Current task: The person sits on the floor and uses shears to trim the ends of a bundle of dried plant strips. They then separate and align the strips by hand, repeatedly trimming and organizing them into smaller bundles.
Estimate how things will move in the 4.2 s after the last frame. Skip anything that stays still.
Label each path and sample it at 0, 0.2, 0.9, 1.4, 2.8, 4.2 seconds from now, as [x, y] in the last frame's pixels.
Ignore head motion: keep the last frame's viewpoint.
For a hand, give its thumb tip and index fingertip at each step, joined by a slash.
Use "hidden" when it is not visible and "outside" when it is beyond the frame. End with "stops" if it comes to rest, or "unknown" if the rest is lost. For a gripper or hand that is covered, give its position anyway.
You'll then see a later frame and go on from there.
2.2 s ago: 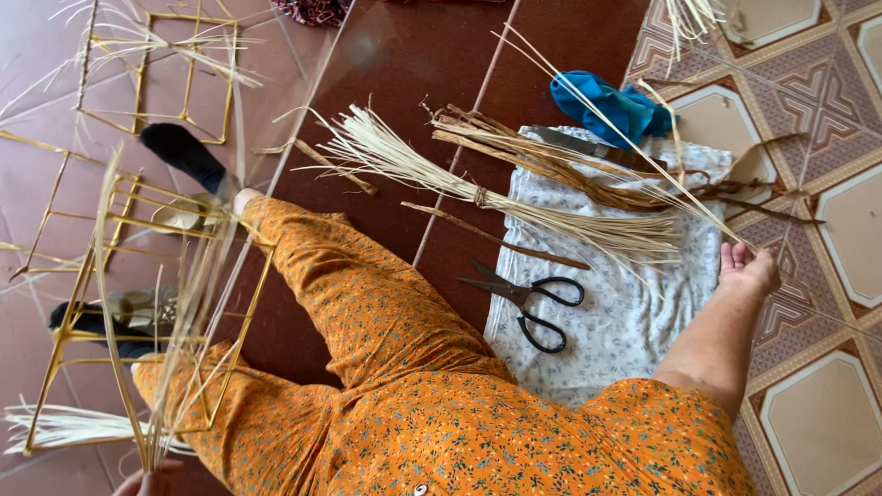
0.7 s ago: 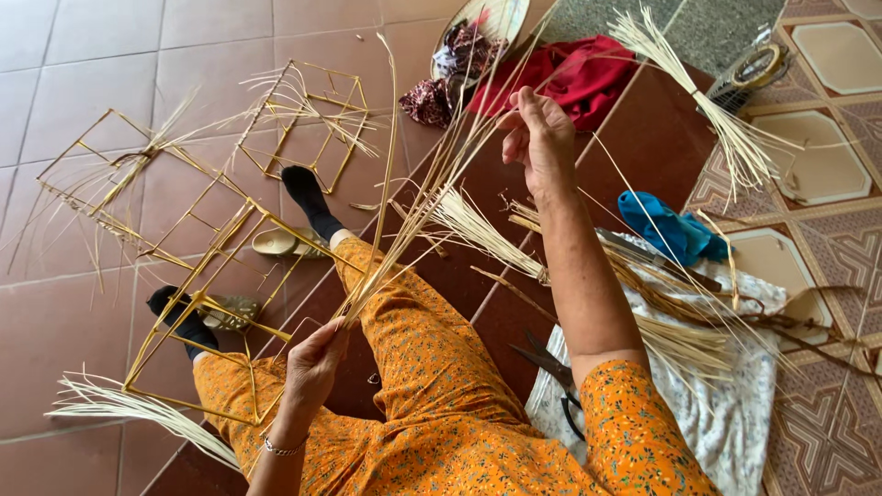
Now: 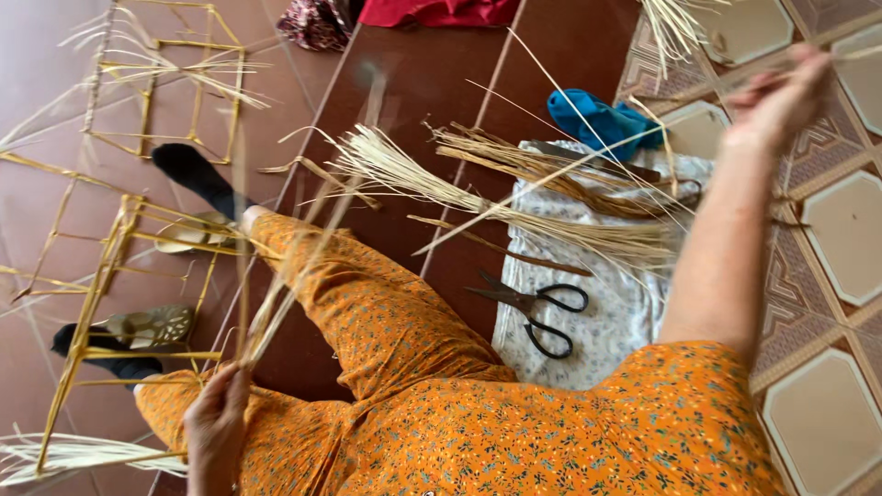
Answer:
loose bunch of tan strips: [283, 282] [252, 269] [282, 201] [253, 132] [220, 243] outside
single flat pale strip: [606, 152] [684, 84] [460, 164] stops
left hand: [242, 377]/[242, 363] [219, 384]/[221, 374] [271, 328]/[276, 316] [304, 279]/[295, 280] [289, 327]/[269, 311] [84, 470]/[93, 461]
right hand: [836, 55]/[796, 54] outside [511, 218]/[499, 213] [250, 260]/[245, 247] [264, 344]/[244, 334] [276, 303]/[278, 303]

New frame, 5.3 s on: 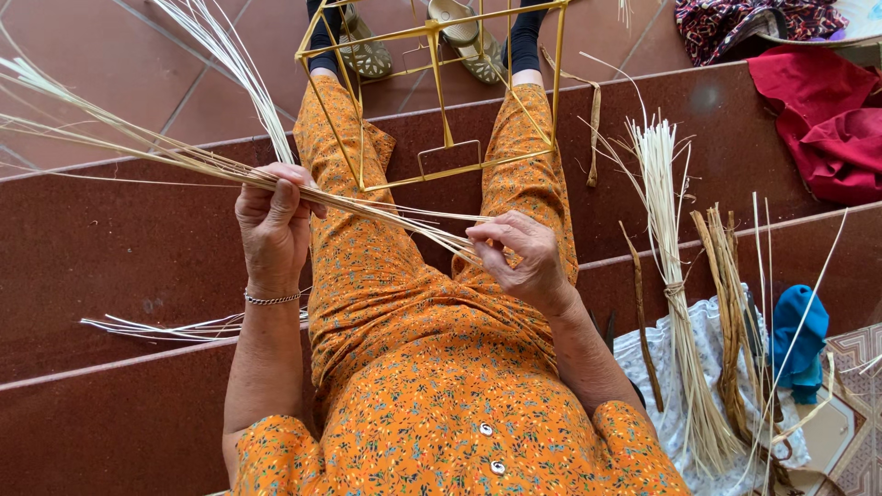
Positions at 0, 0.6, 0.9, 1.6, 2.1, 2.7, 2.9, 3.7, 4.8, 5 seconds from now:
loose bunch of tan strips: [234, 172] [227, 192] [226, 198] [225, 216] [248, 211] [280, 205] [276, 203] [266, 220] [209, 181] [246, 159]
left hand: [286, 185]/[295, 180] [301, 213]/[313, 208] [308, 216]/[317, 213] [319, 230]/[328, 226] [298, 221]/[310, 213] [279, 204]/[290, 200] [285, 205]/[296, 201] [296, 221]/[307, 219] [325, 198]/[331, 196] [360, 209]/[369, 212]
right hand: [477, 241]/[472, 231] [463, 247]/[458, 236] [453, 252]/[450, 242] [453, 246]/[449, 241] [498, 230]/[495, 229] [542, 223]/[539, 216] [557, 217]/[564, 215] [502, 232]/[505, 228] [536, 228]/[558, 194] [448, 276]/[449, 238]

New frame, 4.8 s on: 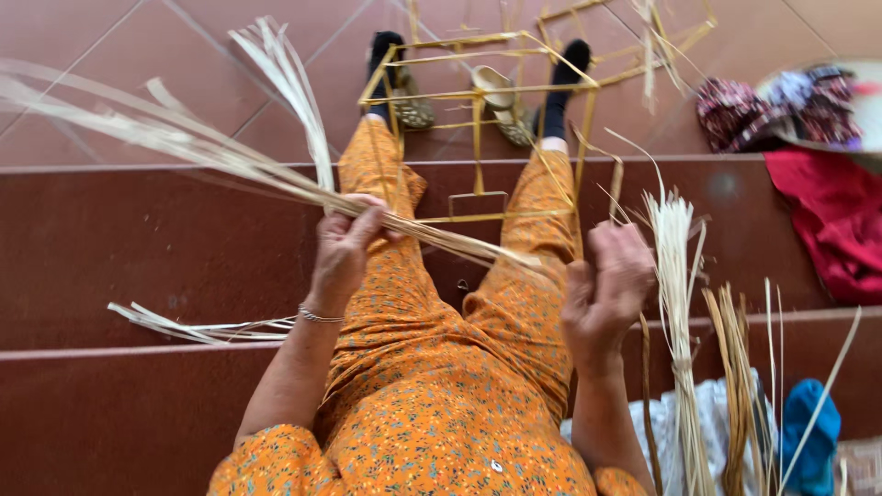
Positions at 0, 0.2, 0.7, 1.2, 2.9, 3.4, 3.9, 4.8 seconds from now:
loose bunch of tan strips: [283, 179] [311, 165] [600, 136] [701, 164] [821, 220] [803, 243] stops
pale strip bundle tied at one end: [306, 110] [306, 110] [306, 110] [273, 132] hidden hidden hidden [804, 167]
few long thin pale strips: [821, 400] [821, 400] [821, 400] [821, 400] [821, 400] [821, 400] outside outside
left hand: [377, 209]/[383, 209] [407, 224]/[415, 228] [308, 218]/[298, 220] [318, 245]/[317, 243] unknown
right hand: [571, 261]/[594, 234] [476, 298]/[482, 263] [564, 237]/[542, 238] [642, 223]/[625, 218] [725, 227]/[743, 242] [757, 411]/[794, 385] [743, 393]/[741, 393] [837, 312]/[848, 311]

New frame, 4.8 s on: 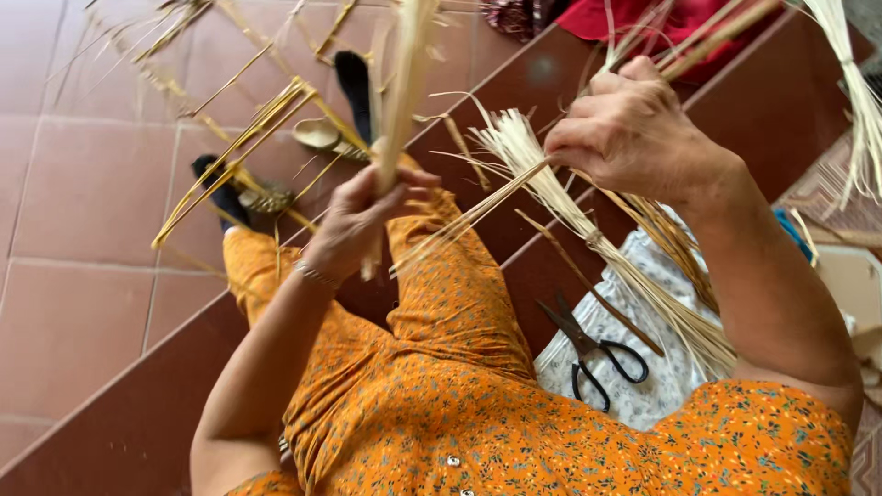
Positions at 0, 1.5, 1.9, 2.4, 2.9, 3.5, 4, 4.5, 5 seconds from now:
pale strip bundle tied at one end: [400, 103] [366, 51] [454, 139] [415, 214] [390, 263] [375, 266] [381, 261] [375, 244] [369, 231]
few long thin pale strips: [593, 138] [463, 49] hidden hidden hidden hidden hidden hidden hidden
single thin pale strip: hidden hidden hidden hidden hidden hidden hidden [455, 229] [649, 228]
left hand: [403, 188]/[416, 180] [395, 210]/[403, 210] [379, 286]/[391, 278] [287, 369]/[294, 366] unknown
right hand: [552, 163]/[563, 154] [441, 165]/[414, 148] [423, 172]/[396, 148] [418, 176]/[403, 161] [417, 200]/[412, 235] [385, 240]/[370, 257] [383, 281]/[384, 276] [504, 212]/[493, 223] outside/[852, 304]

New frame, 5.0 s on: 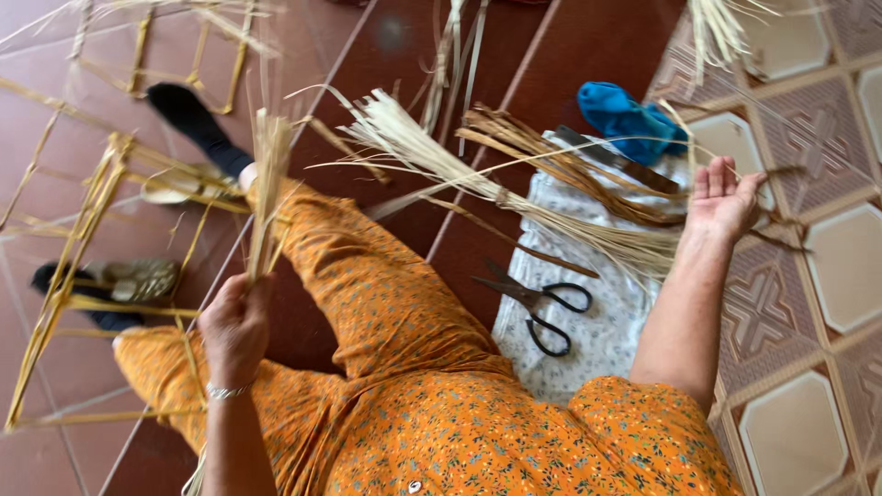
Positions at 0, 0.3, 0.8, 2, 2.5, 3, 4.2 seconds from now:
pale strip bundle tied at one end: [258, 276] [276, 276] [306, 289] [308, 342] [314, 361] [309, 369] [309, 356]
black shears: [532, 300] [532, 300] [532, 300] [519, 312] [465, 294] [458, 289] [448, 297]
single thin pale strip: [544, 156] [622, 145] [561, 134] stops
left hand: [264, 279]/[267, 276] [284, 295]/[289, 291] [313, 290]/[325, 289] [318, 330]/[335, 335] [331, 345]/[338, 342] [335, 354]/[341, 350] [320, 348]/[330, 345]
right hand: [769, 167]/[735, 159] [808, 218]/[778, 211] [677, 211]/[680, 206] [537, 339]/[519, 304] [474, 313]/[458, 268] [463, 306]/[460, 281] [465, 309]/[456, 297]

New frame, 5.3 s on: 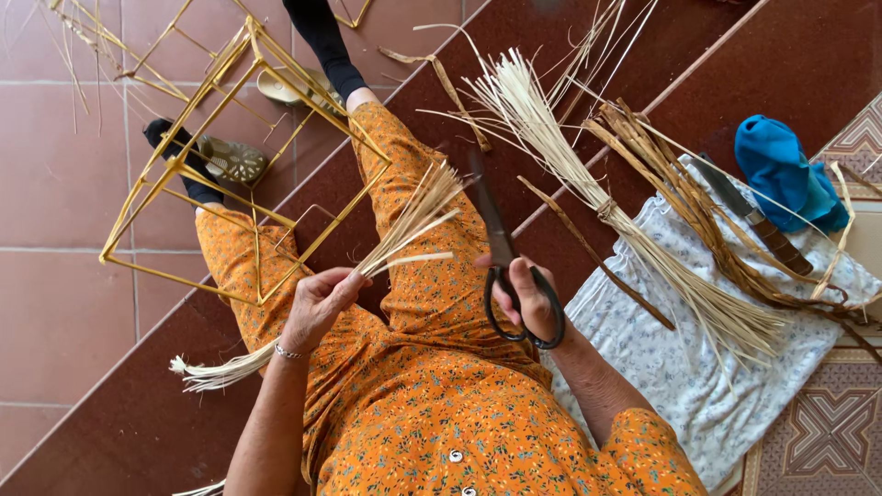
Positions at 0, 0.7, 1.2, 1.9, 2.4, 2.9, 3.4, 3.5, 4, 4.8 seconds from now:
pale strip bundle tied at one end: [345, 285] [343, 265] [356, 265] [347, 276] [344, 265] [350, 261] [357, 259] [358, 260] stops
black shears: [504, 262] [603, 329] [537, 339] stops
left hand: [356, 280]/[367, 283] [354, 245]/[364, 252] [376, 259]/[378, 250] [371, 255]/[380, 258] [363, 245]/[374, 248] [373, 249]/[378, 244] [377, 249]/[381, 245] [379, 249]/[382, 246] [388, 252]/[391, 246] [392, 253]/[392, 246]
right hand: [528, 263]/[483, 263] [613, 345]/[628, 314] [497, 270]/[493, 251] [422, 206]/[418, 202] [432, 207]/[429, 199] [428, 206]/[425, 200] [443, 206]/[454, 191] [449, 204]/[462, 191] [451, 194]/[451, 194] [472, 197]/[457, 181]

